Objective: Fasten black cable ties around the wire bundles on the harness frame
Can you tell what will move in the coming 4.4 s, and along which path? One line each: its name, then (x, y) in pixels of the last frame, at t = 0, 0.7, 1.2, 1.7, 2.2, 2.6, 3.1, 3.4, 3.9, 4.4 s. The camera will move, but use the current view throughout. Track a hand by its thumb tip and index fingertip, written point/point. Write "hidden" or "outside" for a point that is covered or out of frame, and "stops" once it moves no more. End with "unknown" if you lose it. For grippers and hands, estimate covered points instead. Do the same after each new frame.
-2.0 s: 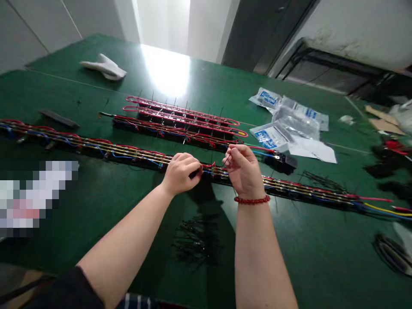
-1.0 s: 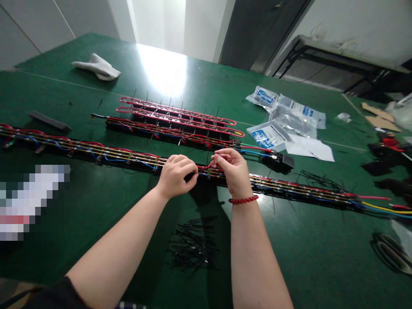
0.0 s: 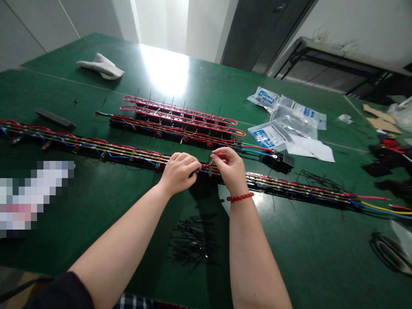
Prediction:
left hand: (195, 170)/(199, 170) (195, 170)/(200, 167) (198, 173)/(201, 168) (202, 174)/(203, 171) (202, 173)/(204, 172) (205, 171)/(204, 172) stops
right hand: (211, 154)/(212, 154) (210, 156)/(211, 155) (207, 160)/(207, 160) (207, 161)/(207, 162) (207, 163)/(206, 163) (206, 163)/(206, 164) stops

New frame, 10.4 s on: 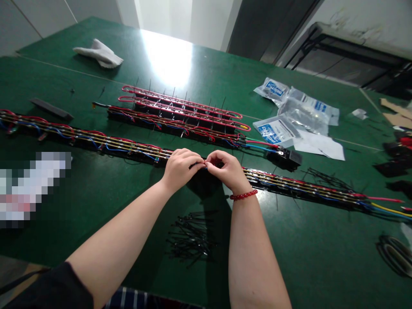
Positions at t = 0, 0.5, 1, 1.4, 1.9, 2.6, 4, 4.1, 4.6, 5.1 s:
black cable tie: (205, 163) (206, 163) (206, 164) (209, 164) (205, 164) (205, 164) (206, 173) (206, 172) (206, 176) (205, 177)
left hand: (205, 162)/(203, 164) (205, 163)/(203, 164) (203, 164)/(204, 164) (204, 167)/(204, 164) (203, 164)/(203, 165) (205, 166)/(202, 168) (202, 169)/(203, 165) (203, 169)/(204, 165) (203, 170)/(204, 165) (201, 171)/(203, 167)
right hand: (206, 163)/(206, 164) (207, 164)/(206, 165) (208, 164)/(207, 165) (210, 161)/(211, 163) (204, 163)/(207, 165) (203, 163)/(207, 165) (207, 173)/(207, 175) (208, 174)/(207, 176) (207, 176)/(208, 180) (205, 177)/(207, 184)

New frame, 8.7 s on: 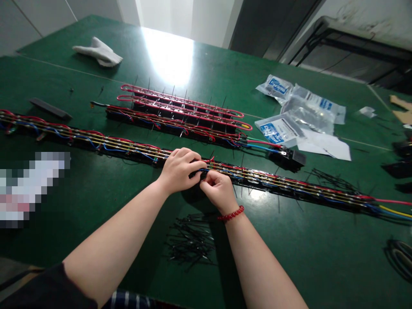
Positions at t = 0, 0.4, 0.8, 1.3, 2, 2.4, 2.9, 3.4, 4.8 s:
long black harness frame with colored wires: (192, 163) (191, 164) (191, 164) (191, 164) (191, 164) (191, 164) (191, 164) (190, 164) (178, 165)
left hand: (200, 171)/(205, 166) (199, 169)/(203, 167) (199, 167)/(203, 166) (200, 168)/(204, 166) (201, 168)/(202, 166) (200, 167)/(201, 167) (201, 167)/(200, 167) (199, 169)/(200, 167) (176, 159)/(184, 159)
right hand: (203, 182)/(208, 188) (202, 182)/(208, 188) (201, 185)/(207, 190) (201, 174)/(207, 184) (201, 176)/(199, 179) (202, 177)/(199, 181) (201, 176)/(199, 182) (200, 176)/(200, 183) (200, 185)/(202, 188)

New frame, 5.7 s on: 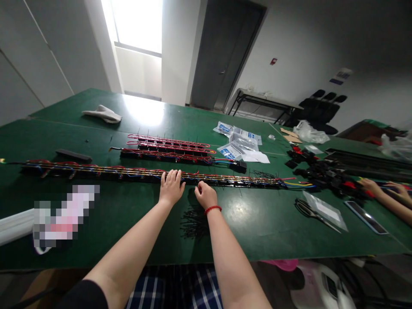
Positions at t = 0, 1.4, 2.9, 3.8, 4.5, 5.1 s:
right hand: (197, 187)/(198, 189) (195, 184)/(193, 176) (198, 184)/(198, 178) (202, 184)/(204, 175) (197, 185)/(200, 179) (201, 183)/(204, 178)

